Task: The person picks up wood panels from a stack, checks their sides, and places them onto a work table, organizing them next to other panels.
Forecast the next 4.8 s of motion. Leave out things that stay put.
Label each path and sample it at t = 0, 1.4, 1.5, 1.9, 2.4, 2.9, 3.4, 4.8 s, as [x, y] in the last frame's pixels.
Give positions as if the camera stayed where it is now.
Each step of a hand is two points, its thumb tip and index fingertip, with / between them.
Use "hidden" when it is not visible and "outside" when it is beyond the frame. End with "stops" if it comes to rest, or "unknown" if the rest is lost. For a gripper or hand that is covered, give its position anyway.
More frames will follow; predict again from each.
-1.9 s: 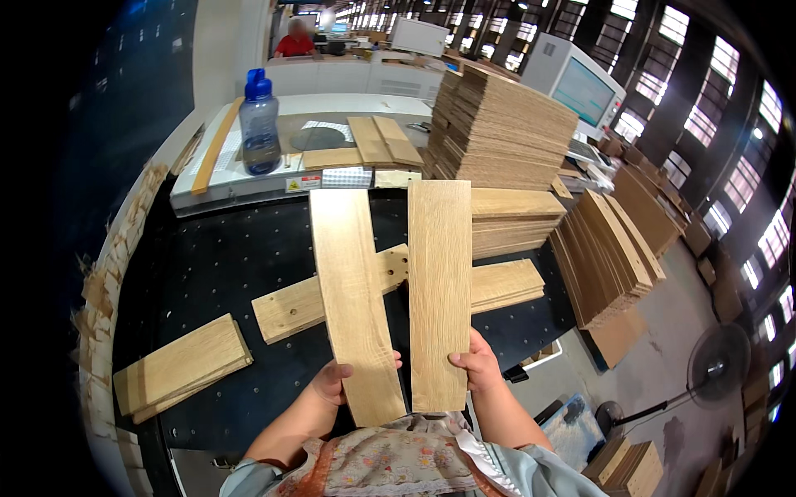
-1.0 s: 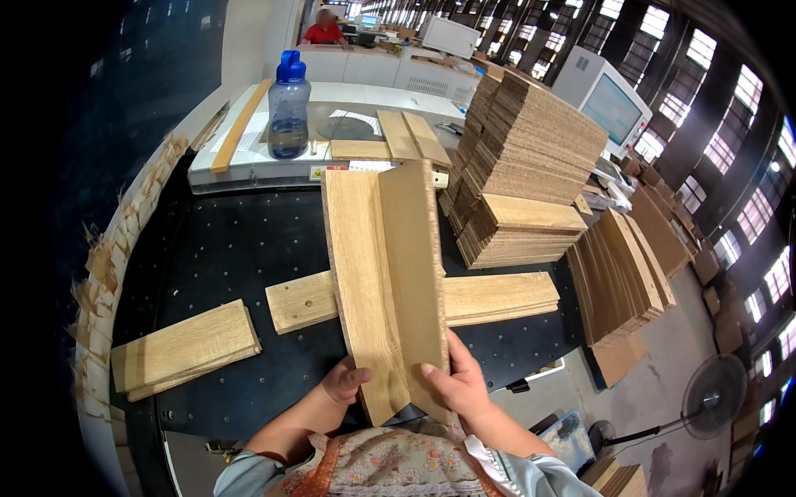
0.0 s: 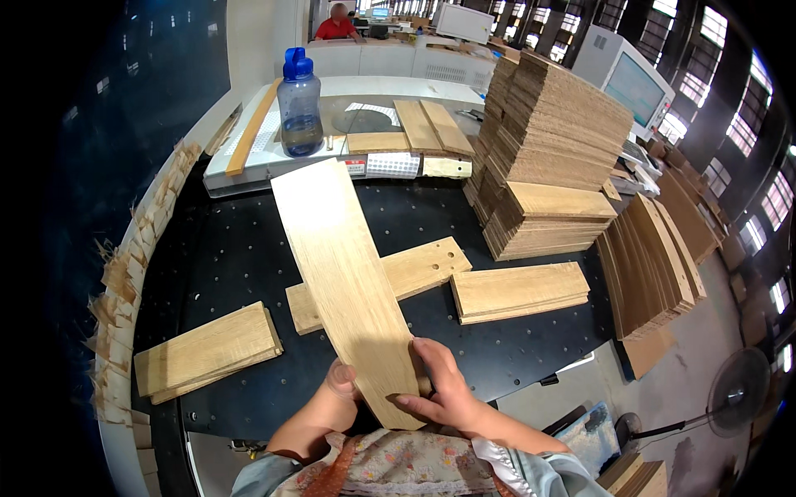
light oak wood panel: hidden [296, 248] [301, 254] [359, 285] [390, 298] [364, 301] [356, 299] [320, 297]
light oak wood panel: [350, 292] [354, 277] [360, 276] [404, 285] [449, 287] [481, 269] [409, 279] [468, 278]
left hand: [350, 370]/[398, 332] [380, 388]/[397, 336] [382, 385]/[400, 335] [371, 363]/[395, 327] [378, 347]/[380, 308] [342, 320]/[376, 301] [358, 330]/[366, 297] [361, 348]/[398, 344]
right hand: [401, 396]/[414, 346] [380, 408]/[411, 337] [379, 404]/[413, 335] [416, 405]/[424, 329] [469, 374]/[438, 327] [490, 370]/[459, 302] [441, 401]/[409, 337] [465, 374]/[444, 332]

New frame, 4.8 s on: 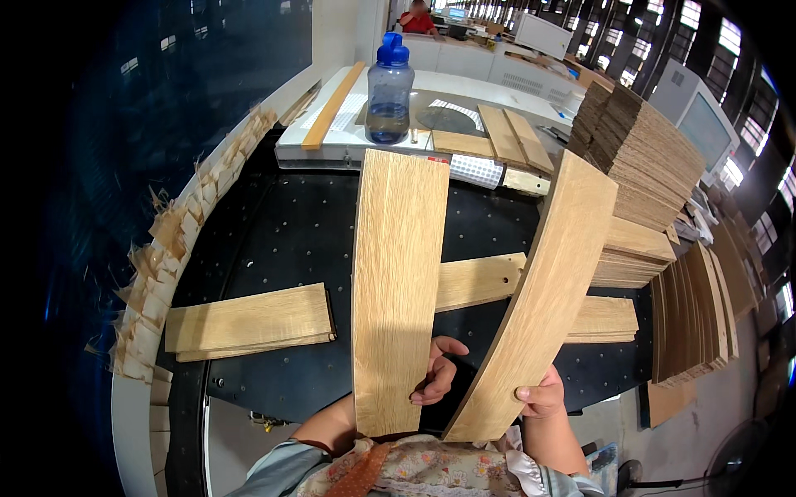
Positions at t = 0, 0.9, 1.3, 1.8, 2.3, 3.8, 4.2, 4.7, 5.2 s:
light oak wood panel: [397, 292] [411, 316] [398, 314] [390, 314] [405, 319] [360, 345] [263, 336] [246, 319] [246, 319]
light oak wood panel: [542, 298] [455, 305] [448, 303] [433, 304] [432, 313] hidden hidden hidden hidden
left hand: [430, 351]/[466, 352] [435, 331]/[470, 330] [424, 318]/[458, 315] [398, 313]/[432, 310] [427, 313]/[460, 315] [360, 369]/[364, 349] [246, 347]/[248, 347] [234, 339]/[253, 355] [483, 364]/[482, 363]
right hand: [521, 392]/[508, 347] [452, 356]/[453, 328] [452, 348]/[451, 323] [441, 337]/[435, 317] [437, 337]/[452, 326] [446, 392]/[440, 355] [451, 364]/[438, 350] [442, 382]/[432, 370] [514, 358]/[513, 347]

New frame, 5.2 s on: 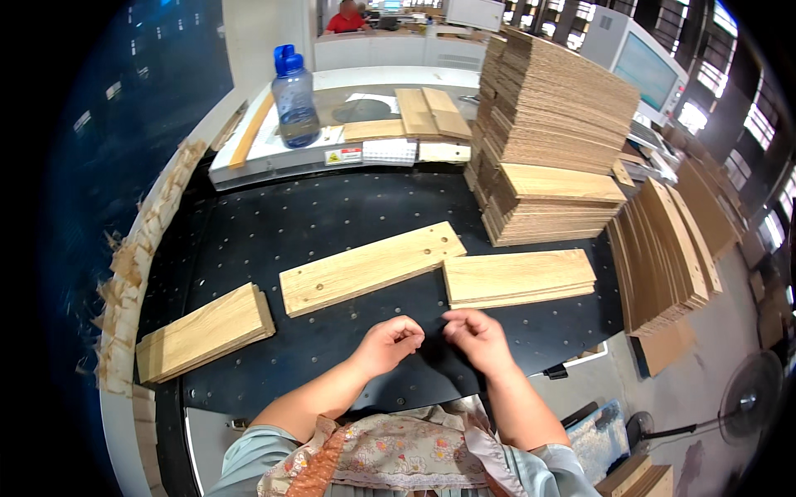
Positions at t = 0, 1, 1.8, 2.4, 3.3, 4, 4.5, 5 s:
light oak wood panel: [520, 273] [523, 293] [477, 312] [391, 275] [348, 267] [365, 263] [372, 259] [353, 261]
light oak wood panel: hidden hidden [485, 320] [454, 301] [441, 286] [452, 275] [455, 271] [443, 268]
left hand: [417, 340]/[417, 339] [444, 350]/[450, 295] [412, 398]/[413, 337] [338, 385]/[372, 349] [313, 388]/[366, 345] [330, 376]/[377, 327] [350, 392]/[373, 335] [349, 398]/[362, 338]
right hand: [447, 330]/[444, 319] [453, 301]/[465, 286] [466, 372]/[467, 339] [450, 375]/[420, 318] [443, 381]/[396, 322] [464, 347]/[412, 293] [450, 363]/[409, 300] [436, 373]/[396, 309]

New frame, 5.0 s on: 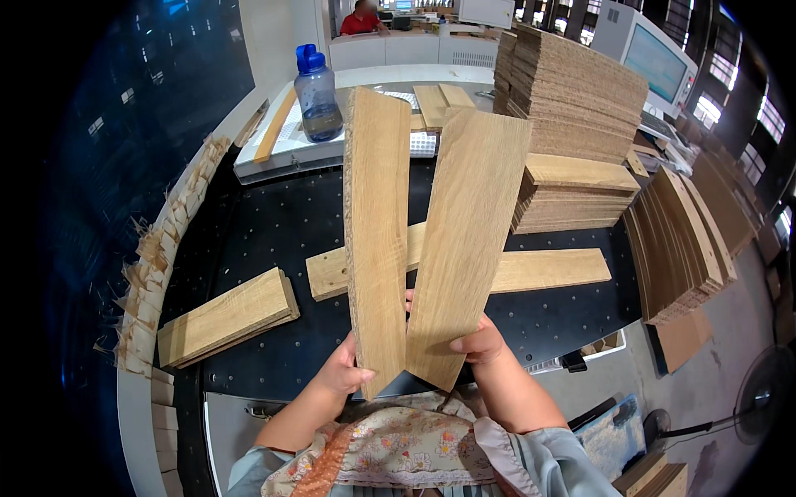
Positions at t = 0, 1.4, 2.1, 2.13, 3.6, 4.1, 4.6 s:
light oak wood panel: [378, 242] [375, 267] [360, 265] [361, 264] [358, 263] [378, 266] [385, 274]
light oak wood panel: [465, 246] [472, 222] [527, 241] [528, 240] [475, 262] [470, 278] [416, 277]
left hand: [372, 375]/[386, 318] [338, 304]/[390, 307] [336, 306]/[376, 319] [334, 307]/[376, 319] [326, 310]/[377, 330] [351, 294]/[402, 312] [363, 295]/[415, 295]
right hand: [458, 348]/[420, 288] [467, 366]/[419, 306] [506, 314]/[496, 267] [507, 314]/[496, 267] [483, 285]/[426, 294] [461, 274]/[431, 267] [438, 263]/[412, 269]

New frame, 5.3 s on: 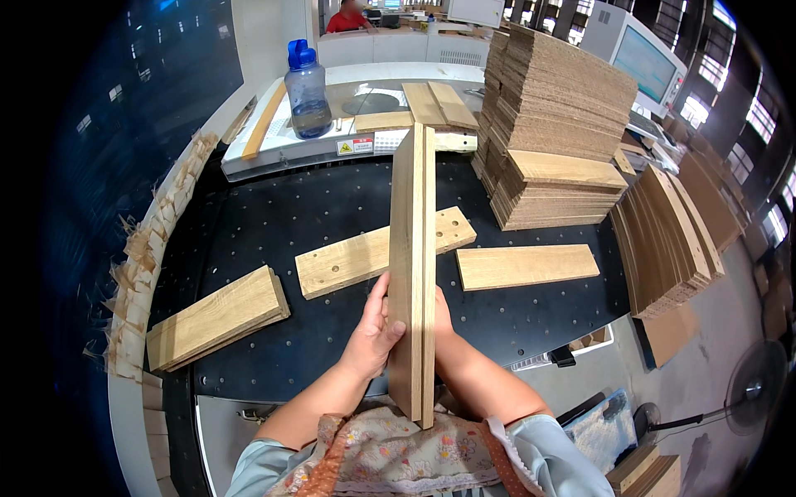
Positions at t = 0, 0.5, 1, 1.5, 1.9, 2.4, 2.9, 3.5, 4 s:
light oak wood panel: [404, 273] [371, 215] [366, 252] [338, 266] [321, 376] [281, 339] [220, 306] stops
light oak wood panel: [428, 273] [422, 176] [357, 146] hidden hidden hidden hidden hidden hidden
left hand: [401, 323]/[388, 276] [383, 298]/[337, 244] [384, 334]/[366, 293] [334, 342]/[291, 283] [335, 395]/[369, 351] [304, 370]/[317, 306] [221, 348]/[211, 284] [230, 353]/[221, 282] [413, 331]/[420, 294]
right hand: [411, 273]/[392, 277] [429, 239]/[398, 229] [397, 322]/[395, 284] [396, 312]/[391, 295] [378, 370]/[379, 354] [338, 324]/[334, 309] [418, 288]/[409, 281] [413, 301]/[405, 295] [462, 296]/[458, 286]

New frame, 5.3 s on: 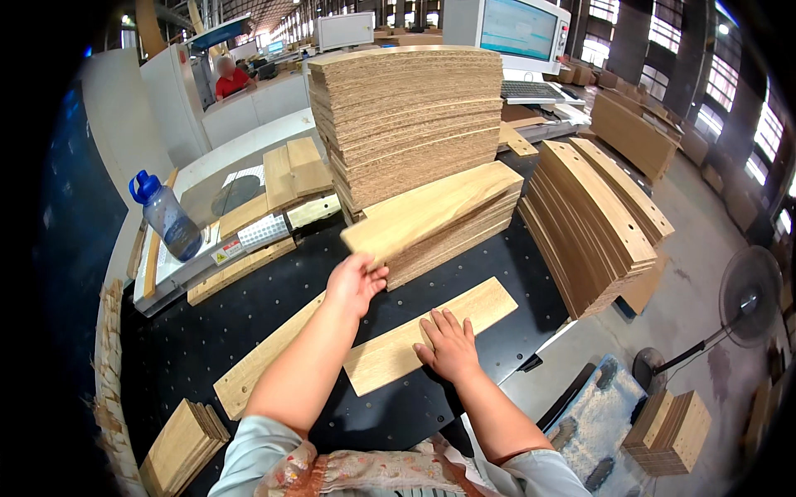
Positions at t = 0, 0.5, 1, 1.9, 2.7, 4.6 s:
light oak wood panel: [429, 335] [463, 339] [450, 343] [417, 353] [310, 345] hidden
light oak wood panel: [433, 210] [428, 331] [444, 335] [377, 350] [217, 358] [209, 375]
left hand: [366, 256]/[368, 255] [346, 391]/[362, 370] [393, 389]/[388, 344] [343, 440]/[360, 393] [247, 459]/[282, 400] [249, 472]/[293, 418]
right hand: [418, 348]/[427, 321] [454, 338]/[446, 325] [427, 401]/[419, 409] [389, 419]/[401, 357] [367, 403]/[287, 373] [252, 359]/[245, 339]

